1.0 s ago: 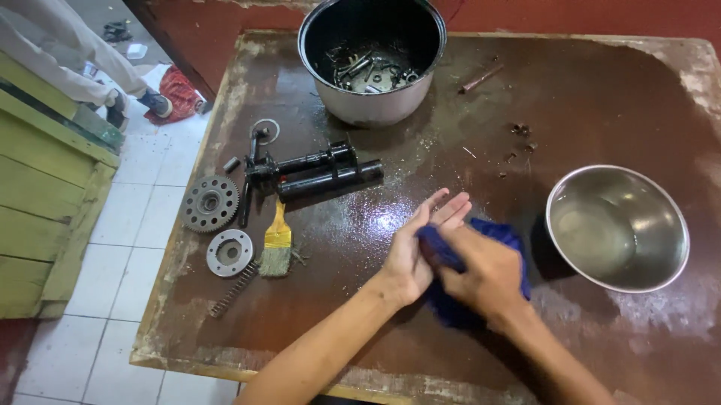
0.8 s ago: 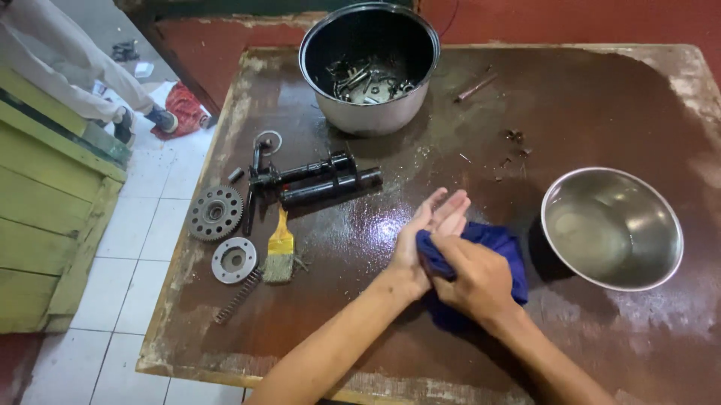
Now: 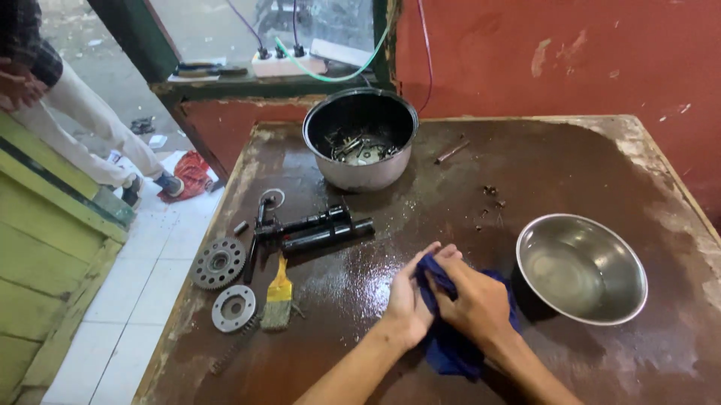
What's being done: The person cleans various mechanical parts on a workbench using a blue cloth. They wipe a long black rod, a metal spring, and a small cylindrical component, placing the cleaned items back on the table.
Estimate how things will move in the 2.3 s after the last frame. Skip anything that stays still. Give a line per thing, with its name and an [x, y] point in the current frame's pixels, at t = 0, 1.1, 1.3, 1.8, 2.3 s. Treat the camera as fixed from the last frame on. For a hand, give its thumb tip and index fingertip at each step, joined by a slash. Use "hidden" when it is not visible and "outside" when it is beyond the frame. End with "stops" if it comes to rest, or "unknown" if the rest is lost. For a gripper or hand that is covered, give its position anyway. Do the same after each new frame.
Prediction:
right hand: [424, 287]/[429, 266] [434, 280]/[440, 257] [432, 287]/[435, 261] [428, 299]/[428, 269] [436, 284]/[441, 261]

